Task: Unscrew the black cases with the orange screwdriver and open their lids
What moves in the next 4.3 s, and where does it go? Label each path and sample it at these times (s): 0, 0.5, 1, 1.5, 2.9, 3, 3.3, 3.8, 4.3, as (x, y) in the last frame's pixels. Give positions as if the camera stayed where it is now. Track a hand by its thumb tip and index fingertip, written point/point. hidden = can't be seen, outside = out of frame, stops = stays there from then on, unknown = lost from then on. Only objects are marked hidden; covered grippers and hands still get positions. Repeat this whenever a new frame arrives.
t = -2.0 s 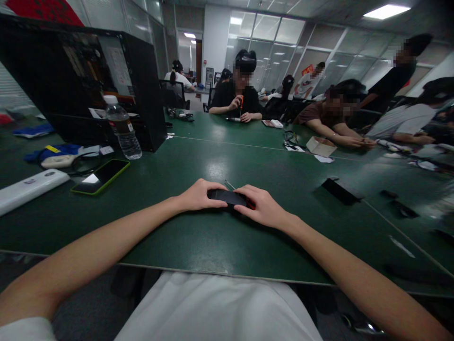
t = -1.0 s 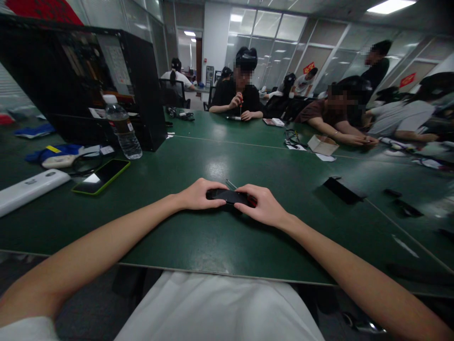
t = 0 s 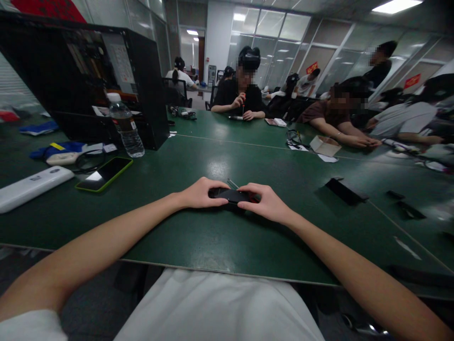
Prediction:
flat black case lid: (233, 195) (231, 196) (231, 196) (231, 195) (232, 181) (229, 181) (223, 178) (225, 181) (236, 192)
left hand: (228, 203)/(232, 192) (222, 205)/(228, 193) (222, 206)/(230, 194) (222, 204)/(229, 193) (221, 179)/(221, 182) (220, 175)/(219, 178) (216, 169)/(216, 171) (217, 175)/(216, 176) (225, 189)/(220, 191)
right hand: (238, 204)/(236, 193) (238, 205)/(237, 195) (240, 204)/(237, 194) (240, 203)/(238, 195) (247, 190)/(246, 185) (245, 194)/(244, 188) (234, 212)/(232, 195) (235, 209)/(233, 194) (233, 209)/(234, 197)

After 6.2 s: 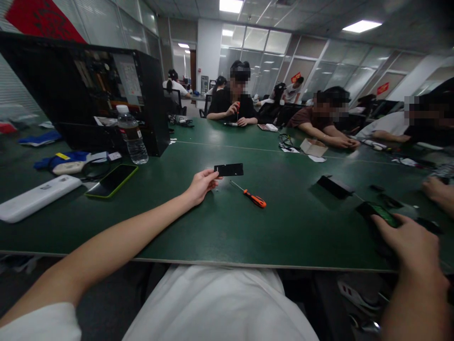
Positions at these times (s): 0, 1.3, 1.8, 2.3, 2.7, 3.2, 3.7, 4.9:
flat black case lid: (228, 170) (367, 201) (364, 203) (366, 206) (366, 207) (365, 205) hidden (366, 205)
left hand: (220, 173)/(219, 174) (242, 207)/(248, 209) (242, 209)/(247, 212) stops

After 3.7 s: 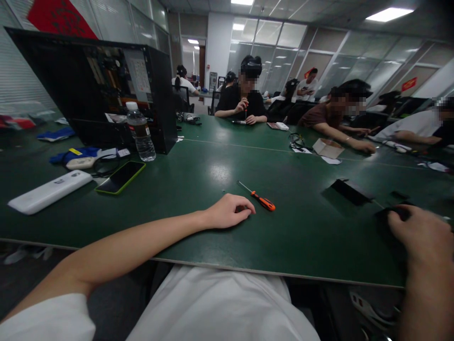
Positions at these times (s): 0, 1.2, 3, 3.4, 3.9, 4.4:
flat black case lid: hidden (389, 213) (414, 224) stops
black rectangular case: (350, 192) (350, 192) (329, 182) (247, 173) (244, 195) (242, 194)
orange and black screwdriver: (260, 199) (260, 199) (260, 199) (260, 199) (260, 199) (274, 195)
left hand: (249, 213)/(255, 216) (250, 213)/(255, 217) (249, 212)/(254, 216) (238, 190)/(240, 176) (241, 196)/(244, 186) (239, 197)/(241, 186)

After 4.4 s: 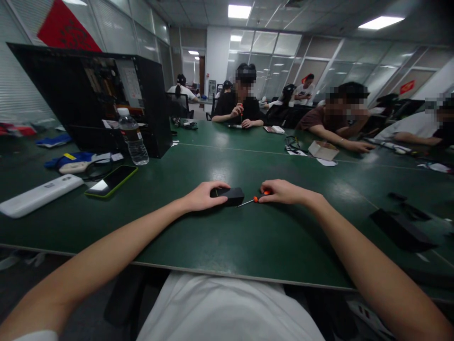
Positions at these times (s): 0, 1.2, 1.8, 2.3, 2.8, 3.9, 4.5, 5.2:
black rectangular case: (231, 196) (234, 204) stops
orange and black screwdriver: (260, 197) (245, 175) (251, 181) (247, 187) (249, 187) (242, 186) (237, 202) (237, 201)
left hand: (228, 199)/(231, 189) (235, 209)/(240, 198) stops
right hand: (258, 200)/(264, 196) (252, 169)/(255, 167) (249, 170)/(252, 169) (246, 171)/(239, 172) (244, 174)/(236, 169) (243, 166)/(235, 166) (240, 177)/(231, 176) (237, 176)/(231, 174)

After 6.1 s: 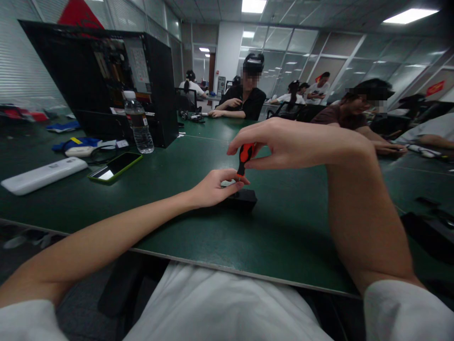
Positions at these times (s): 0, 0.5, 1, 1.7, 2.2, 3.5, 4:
left hand: (245, 185)/(248, 186) (244, 184)/(246, 193) (246, 186)/(248, 195) (246, 188)/(246, 197) (245, 188)/(245, 195) (246, 189)/(246, 198) (244, 192)/(244, 201)
right hand: (245, 167)/(230, 160) (259, 152)/(241, 152) (256, 164)/(248, 166) (252, 160)/(248, 164) (254, 161)/(245, 164) (262, 168)/(247, 170) (240, 169)/(253, 177)

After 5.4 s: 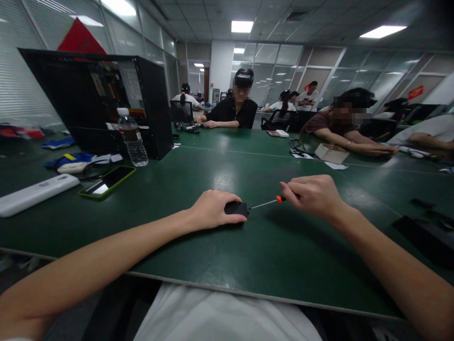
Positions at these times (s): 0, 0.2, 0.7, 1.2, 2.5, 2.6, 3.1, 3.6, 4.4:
black rectangular case: (237, 210) (236, 210) (237, 208) (236, 209) (231, 202) (231, 203) (233, 204) stops
orange and black screwdriver: (283, 198) (282, 198) (277, 203) (275, 195) (272, 195) (267, 199) (274, 199) (259, 208) (262, 200)
left hand: (246, 220)/(241, 205) (245, 220)/(241, 205) (246, 219)/(242, 205) (246, 220)/(241, 205) (241, 209)/(239, 197) (242, 210)/(240, 199) (243, 212)/(240, 201) (243, 209)/(241, 198) (238, 211)/(238, 199)
right hand: (280, 187)/(294, 202) (280, 186)/(293, 200) (275, 187)/(296, 202) (270, 179)/(279, 197) (262, 196)/(273, 203) (259, 201)/(270, 207) (266, 200)/(280, 206) (250, 215)/(257, 216) (259, 204)/(259, 202)

